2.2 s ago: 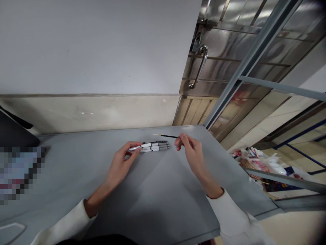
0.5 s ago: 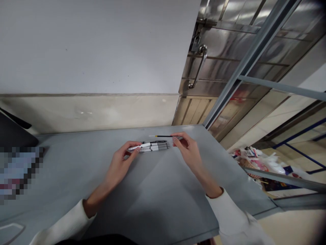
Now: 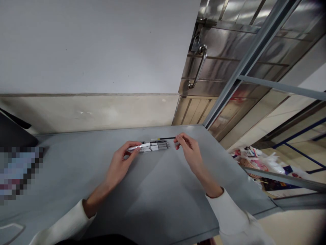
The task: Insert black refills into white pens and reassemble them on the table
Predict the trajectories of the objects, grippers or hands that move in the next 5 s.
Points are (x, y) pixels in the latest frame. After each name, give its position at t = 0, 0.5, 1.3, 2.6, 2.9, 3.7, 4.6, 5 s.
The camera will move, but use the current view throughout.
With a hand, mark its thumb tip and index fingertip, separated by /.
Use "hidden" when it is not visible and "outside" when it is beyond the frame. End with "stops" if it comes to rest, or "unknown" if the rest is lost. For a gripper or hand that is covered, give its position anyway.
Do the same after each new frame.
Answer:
white pen: (140, 146) (140, 146) (143, 151) (140, 149) (140, 149) (146, 155) stops
black pen refill: (166, 138) (167, 141) (160, 148) (156, 143) (157, 144) hidden hidden hidden
grey pen grip tip: hidden (181, 149) (168, 154) (176, 138) (174, 139) (165, 152) stops
left hand: (140, 147)/(142, 146) (140, 148)/(142, 146) (144, 152)/(146, 150) (142, 149)/(143, 148) (142, 149)/(144, 149) (147, 155)/(149, 154) stops
right hand: (177, 134)/(176, 143) (179, 134)/(179, 150) (165, 143)/(165, 155) (173, 137)/(171, 137) (172, 138)/(170, 139) (161, 146)/(161, 150) stops

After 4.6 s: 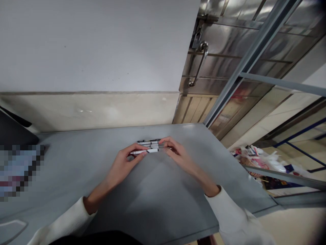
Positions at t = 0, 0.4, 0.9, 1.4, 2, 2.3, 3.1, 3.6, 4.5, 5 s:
white pen: (146, 151) (147, 152) (147, 152) (146, 153) (161, 139) (175, 138) (182, 136) stops
grey pen grip tip: (164, 149) (164, 150) (163, 152) (159, 168) (153, 159) (167, 153) (172, 148) stops
left hand: (146, 152)/(148, 151) (147, 153)/(149, 152) (146, 153)/(148, 152) (146, 148)/(149, 152) (141, 145)/(148, 154) (138, 142)/(145, 150) stops
right hand: (162, 146)/(159, 146) (161, 145)/(159, 147) (161, 145)/(158, 149) (156, 153)/(152, 150) (164, 124)/(162, 127) (179, 121)/(178, 127) (191, 120)/(191, 124) stops

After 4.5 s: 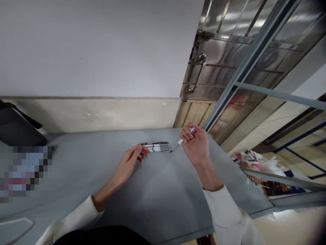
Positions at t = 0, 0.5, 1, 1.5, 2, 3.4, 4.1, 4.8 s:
white pen: (184, 138) (182, 139) (181, 138) (150, 155) (157, 159) (160, 176) stops
left hand: (144, 145)/(149, 153) (143, 145)/(150, 153) (144, 145)/(149, 153) (153, 155)/(151, 151) (152, 160)/(152, 160) (157, 177)/(154, 175) (152, 155)/(156, 151) (150, 152)/(153, 150)
right hand: (193, 124)/(192, 128) (191, 125)/(190, 128) (189, 125)/(187, 127) (153, 154)/(153, 153) (168, 156)/(166, 159) (166, 145)/(163, 147) (163, 152)/(161, 153) (168, 150)/(163, 155)

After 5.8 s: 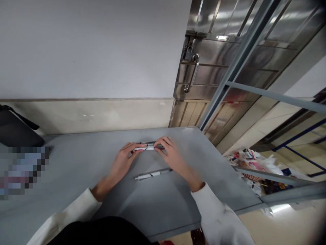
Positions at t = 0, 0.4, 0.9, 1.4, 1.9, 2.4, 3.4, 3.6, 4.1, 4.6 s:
white pen: (145, 148) (144, 148) (144, 147) (144, 148) (143, 147) (141, 145) (141, 145) stops
black pen refill: hidden hidden hidden hidden hidden (156, 142) (157, 142) (162, 136) (160, 132) (159, 135)
grey pen grip tip: (159, 147) (159, 147) (159, 147) (160, 148) (161, 145) (165, 140) hidden hidden hidden hidden
left hand: (142, 149)/(146, 147) (142, 149)/(146, 146) (142, 149)/(145, 146) (142, 149)/(146, 146) (142, 148)/(145, 145) (141, 146)/(144, 144) (141, 146)/(143, 143) (138, 143)/(140, 140) (138, 144)/(140, 142) (139, 145)/(141, 143)
right hand: (155, 148)/(154, 149) (155, 148)/(154, 149) (154, 149)/(154, 149) (155, 147)/(154, 150) (155, 146)/(155, 146) (160, 142)/(158, 141) (163, 138)/(160, 147) (173, 132)/(170, 141) (172, 134)/(169, 133) (170, 136)/(168, 134)

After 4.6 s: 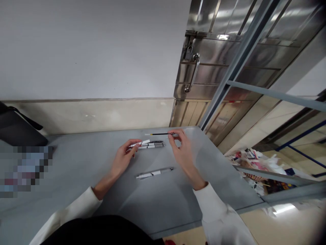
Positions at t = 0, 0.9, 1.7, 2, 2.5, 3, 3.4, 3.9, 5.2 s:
white pen: (140, 144) (140, 144) (141, 143) (140, 143) (141, 143) (142, 145) (140, 143) (140, 143) (145, 148)
black pen refill: (159, 134) (166, 139) (163, 139) (164, 138) (162, 139) (156, 141) (155, 140) (155, 140) hidden
grey pen grip tip: hidden (178, 144) (176, 144) (178, 143) (174, 144) (169, 145) (166, 143) (170, 137) (161, 146)
left hand: (139, 144)/(142, 142) (140, 145)/(142, 143) (141, 145)/(143, 142) (140, 144)/(142, 142) (141, 145)/(143, 142) (142, 145)/(144, 143) (140, 144)/(142, 142) (140, 144)/(142, 142) (144, 149)/(147, 146)
right hand: (170, 135)/(168, 134) (178, 130)/(177, 145) (176, 131)/(174, 145) (178, 130)/(177, 144) (175, 131)/(173, 144) (161, 140)/(160, 143) (167, 139)/(162, 140) (168, 137)/(167, 136) (160, 141)/(158, 144)

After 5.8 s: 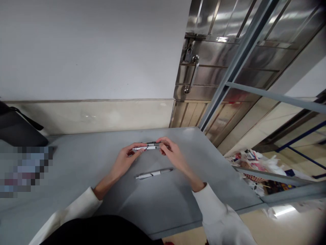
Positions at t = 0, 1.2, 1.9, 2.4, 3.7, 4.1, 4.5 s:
white pen: (145, 148) (145, 148) (146, 149) (145, 154) (172, 138) stops
grey pen grip tip: (160, 146) (160, 147) (161, 149) (140, 173) (164, 149) stops
left hand: (144, 149)/(147, 146) (144, 149)/(146, 146) (145, 149)/(147, 148) (147, 150)/(150, 153) (139, 144)/(144, 151) stops
right hand: (159, 143)/(157, 144) (158, 143)/(156, 145) (158, 143)/(156, 147) (153, 146)/(150, 144) (179, 124)/(178, 131) stops

